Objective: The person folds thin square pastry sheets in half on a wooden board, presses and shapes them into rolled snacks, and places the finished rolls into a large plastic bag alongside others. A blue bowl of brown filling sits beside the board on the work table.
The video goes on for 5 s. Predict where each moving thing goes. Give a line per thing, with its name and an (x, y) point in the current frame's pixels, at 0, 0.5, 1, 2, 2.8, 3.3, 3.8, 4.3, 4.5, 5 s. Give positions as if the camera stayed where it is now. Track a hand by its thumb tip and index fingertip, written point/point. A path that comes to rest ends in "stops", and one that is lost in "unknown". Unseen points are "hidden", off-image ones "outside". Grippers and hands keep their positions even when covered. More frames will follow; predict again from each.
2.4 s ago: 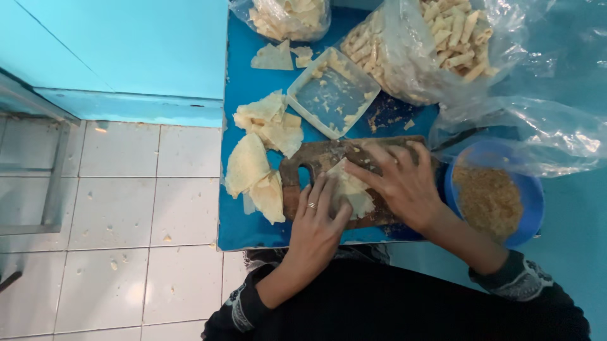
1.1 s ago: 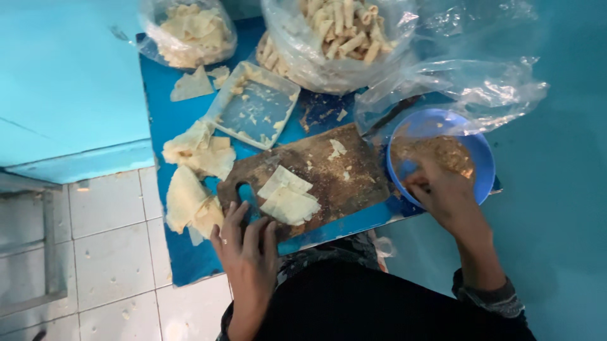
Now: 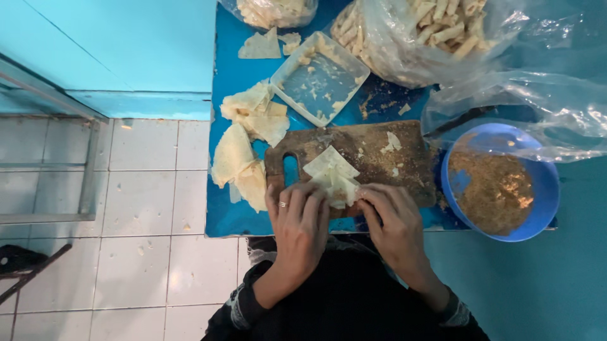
thin pastry sheet: (338, 191) (343, 187) (342, 186) (335, 179) (333, 175) (328, 170) (330, 166) (468, 32) hidden hidden
left hand: (324, 202)/(323, 191) (335, 200)/(336, 184) (332, 209)/(331, 190) (330, 188)/(327, 182) (329, 182)/(326, 176) (321, 187)/(319, 169) (320, 190)/(311, 184) (330, 194)/(323, 187) (336, 197)/(332, 190) (331, 191)/(324, 185)
right hand: (361, 203)/(361, 191) (363, 195)/(359, 189) (354, 197)/(351, 186) (342, 197)/(345, 185) (341, 187)/(344, 177) (334, 175)/(339, 169) (328, 168)/(337, 152) (471, 46)/(481, 32) outside (478, 198)/(481, 164)

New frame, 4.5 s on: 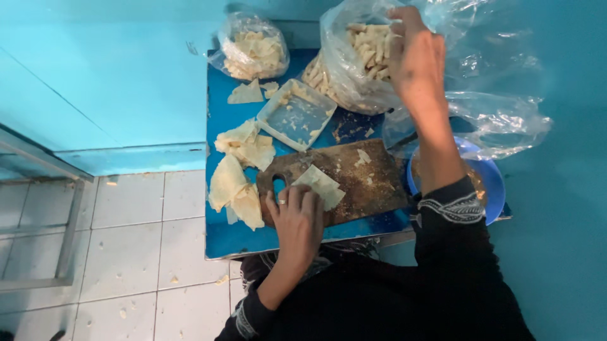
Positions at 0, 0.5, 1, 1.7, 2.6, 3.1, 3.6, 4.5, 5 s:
thin pastry sheet: (326, 191) (326, 191) (326, 191) (326, 191) (324, 188) (321, 184) (320, 183) (320, 179) (320, 172)
left hand: (319, 201)/(315, 195) (315, 197)/(308, 193) (319, 196)/(313, 193) (309, 201)/(309, 190) (314, 208)/(312, 192) (315, 191)/(310, 188) (314, 189)/(311, 186) (312, 189)/(312, 179) (312, 187)/(304, 171)
right hand: (396, 33)/(395, 7) (432, 189)/(427, 160) (427, 201)/(427, 176) (340, 189)/(334, 177) (336, 198)/(331, 189) (328, 190)/(329, 186) (331, 196)/(329, 188) (326, 182)/(326, 175) (319, 170)/(321, 162)

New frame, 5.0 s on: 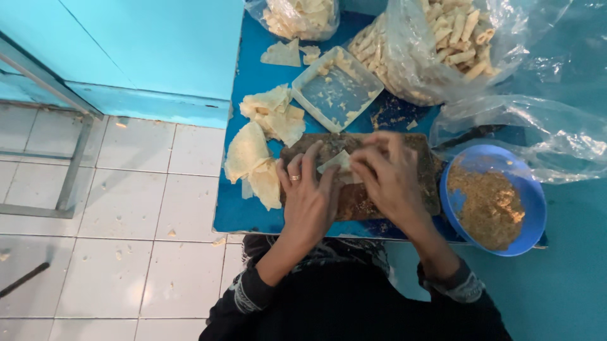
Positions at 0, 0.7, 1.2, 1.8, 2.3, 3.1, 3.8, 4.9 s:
thin pastry sheet: (346, 164) (397, 176) hidden hidden hidden hidden hidden hidden
thin pastry sheet: (337, 168) (337, 168) (337, 168) (372, 179) (359, 192) (355, 191) (349, 187) (349, 186)
left hand: (338, 183)/(333, 164) (333, 181)/(330, 165) (331, 172)/(328, 165) (372, 170)/(375, 158) (349, 200)/(350, 183) (338, 197)/(335, 193) (346, 204)/(348, 193) (343, 204)/(342, 194)
right hand: (350, 166)/(355, 157) (410, 177)/(403, 164) (498, 26)/(492, 3) (511, 216)/(497, 186) (477, 227)/(475, 209) (376, 192)/(379, 180) (364, 198)/(365, 188) (360, 204)/(359, 196)

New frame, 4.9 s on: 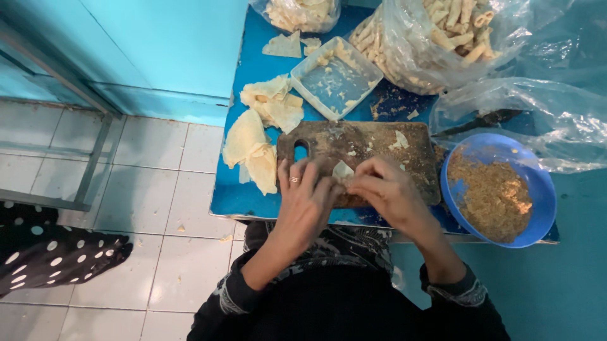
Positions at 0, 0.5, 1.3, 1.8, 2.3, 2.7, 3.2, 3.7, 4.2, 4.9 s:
thin pastry sheet: (342, 173) (341, 175) (343, 177) (341, 173) (336, 169) (338, 167) (396, 111) hidden hidden hidden
stack of pastry sheets: (244, 137) (244, 137) (244, 137) (244, 137) (244, 137) (244, 137) (245, 134) (252, 133) (272, 135) (325, 155)
left hand: (334, 190)/(332, 180) (335, 189)/(330, 179) (334, 182)/(333, 173) (336, 184)/(333, 171) (317, 176)/(328, 156) (285, 186)/(293, 169) (253, 161)/(229, 148) (250, 137)/(241, 125) (275, 143)/(258, 108) (315, 178)/(327, 173)
right hand: (351, 191)/(351, 183) (347, 187)/(352, 178) (349, 184)/(352, 175) (348, 181)/(351, 174) (345, 161)/(351, 158) (347, 178)/(343, 163) (404, 125)/(413, 108) outside (384, 114)/(382, 84) (338, 174)/(341, 160)

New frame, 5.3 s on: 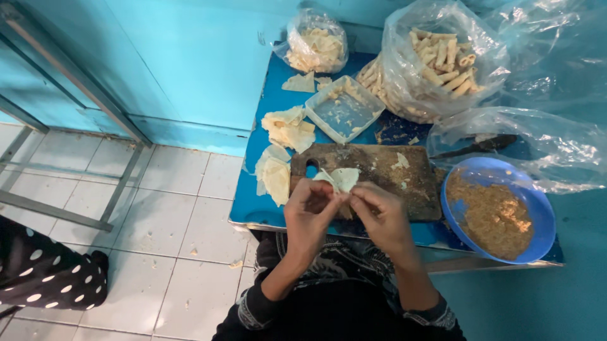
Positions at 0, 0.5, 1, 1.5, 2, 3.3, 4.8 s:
stack of pastry sheets: (334, 182) (296, 188) (330, 191) (331, 202) (323, 204) (304, 180) (302, 187)
thin pastry sheet: hidden hidden hidden (352, 205) (359, 196) (345, 177) (348, 177)
left hand: (340, 196)/(332, 194) (285, 192)/(282, 187) (327, 206)/(333, 205) (328, 201)/(333, 202) (320, 202)/(320, 191) (294, 180)/(294, 173) (293, 180)/(293, 170)
right hand: (354, 200)/(351, 196) (364, 191)/(359, 183) (342, 207)/(347, 194) (361, 201)/(358, 195) (368, 198)/(369, 193) (359, 197)/(357, 176) (373, 177)/(373, 170)

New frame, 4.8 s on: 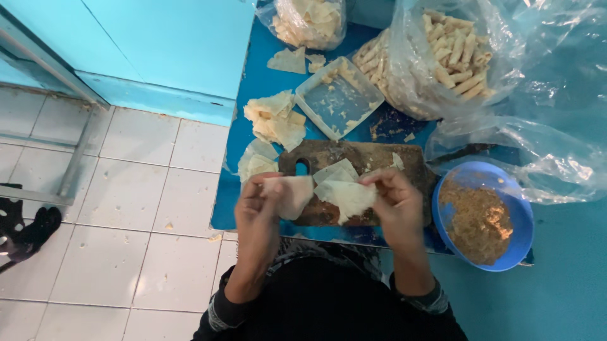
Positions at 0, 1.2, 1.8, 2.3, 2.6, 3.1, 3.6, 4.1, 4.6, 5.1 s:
stack of pastry sheets: (289, 195) (349, 204) (337, 201) (333, 196) (303, 210) (333, 203) (340, 199) (345, 193) stops
thin pastry sheet: (352, 199) (357, 202) (347, 200) (343, 195) (338, 198) hidden hidden hidden hidden hidden
left hand: (281, 189)/(280, 177) (328, 219)/(321, 216) (323, 209)/(314, 208) (327, 199)/(318, 197) (309, 188)/(308, 182) (330, 205)/(333, 183) (324, 218)/(330, 201) (327, 215)/(327, 200) stops
right hand: (366, 187)/(366, 179) (367, 214)/(376, 203) (353, 210)/(362, 205) (347, 200)/(359, 195) (352, 202)/(363, 185) (349, 209)/(363, 182) (344, 196)/(353, 165) (355, 94)/(341, 77) (348, 94)/(326, 80) (353, 93)/(333, 90)

